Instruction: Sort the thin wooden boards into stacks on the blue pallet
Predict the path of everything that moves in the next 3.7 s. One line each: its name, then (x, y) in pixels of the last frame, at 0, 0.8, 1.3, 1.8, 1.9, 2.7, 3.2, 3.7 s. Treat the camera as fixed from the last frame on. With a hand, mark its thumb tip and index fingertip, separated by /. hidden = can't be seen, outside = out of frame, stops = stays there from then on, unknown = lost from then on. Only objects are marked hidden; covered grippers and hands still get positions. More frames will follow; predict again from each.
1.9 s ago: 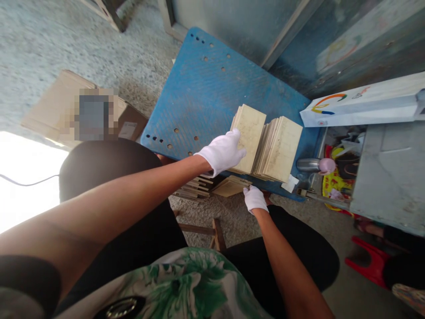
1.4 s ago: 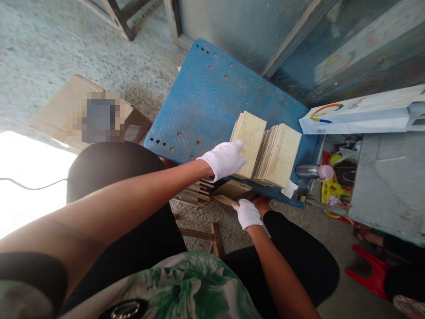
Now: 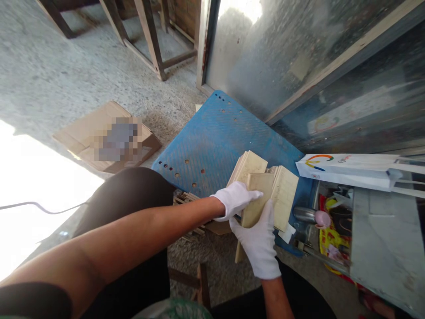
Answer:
thin wooden boards, small bunch: (255, 204) (255, 185) (255, 177) stops

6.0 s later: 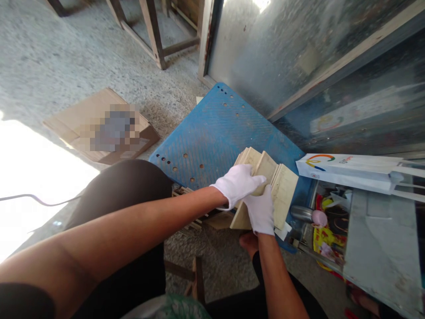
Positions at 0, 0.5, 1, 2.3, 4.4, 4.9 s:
thin wooden boards, small bunch: (256, 189) (251, 175) (255, 174) (255, 174) (255, 174) hidden
thin wooden boards, small bunch: hidden hidden hidden (221, 223) (259, 190) (249, 173)
left hand: (263, 178)/(253, 181) (261, 204)/(265, 178) (263, 191)/(254, 183) (262, 198)/(254, 190) (267, 185)/(257, 181) (264, 199)/(266, 178)
right hand: (243, 191)/(268, 185) (241, 172)/(267, 180) (259, 189)/(258, 190) (232, 227)/(238, 217) (245, 194)/(272, 183) unknown

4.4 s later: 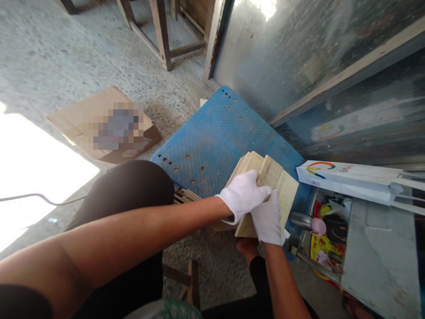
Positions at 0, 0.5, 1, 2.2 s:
thin wooden boards, small bunch: (260, 195) (252, 178) (254, 177) (257, 183)
left hand: (269, 191)/(259, 186) (266, 206)/(269, 183) (269, 198)/(265, 187) (264, 188)/(258, 174)

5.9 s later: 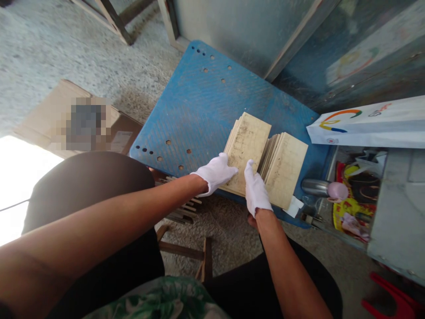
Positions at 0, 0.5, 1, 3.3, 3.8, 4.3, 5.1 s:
left hand: (237, 170)/(228, 162) (238, 171)/(231, 166) (224, 184)/(217, 174) (189, 254)/(188, 243) (176, 224)/(175, 214) (163, 241)/(170, 226) (159, 246)/(174, 223)

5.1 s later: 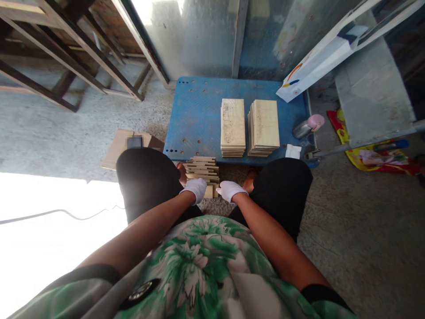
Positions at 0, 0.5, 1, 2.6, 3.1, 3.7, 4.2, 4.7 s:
thin pale wooden board: hidden hidden hidden (213, 196) (203, 173) (212, 164) (205, 166) (200, 151)
left hand: (199, 198)/(204, 187) (200, 199)/(205, 187) (201, 196)/(203, 185) (208, 190)/(208, 188) (198, 163)/(197, 165) (193, 134)/(189, 133) (207, 153)/(209, 150) unknown
right hand: (216, 190)/(220, 191) (215, 190)/(219, 190) (215, 190)/(220, 189) (216, 192)/(223, 186) (214, 173)/(215, 174) (225, 153)/(226, 164) (214, 155)/(215, 166) (197, 148)/(198, 147)

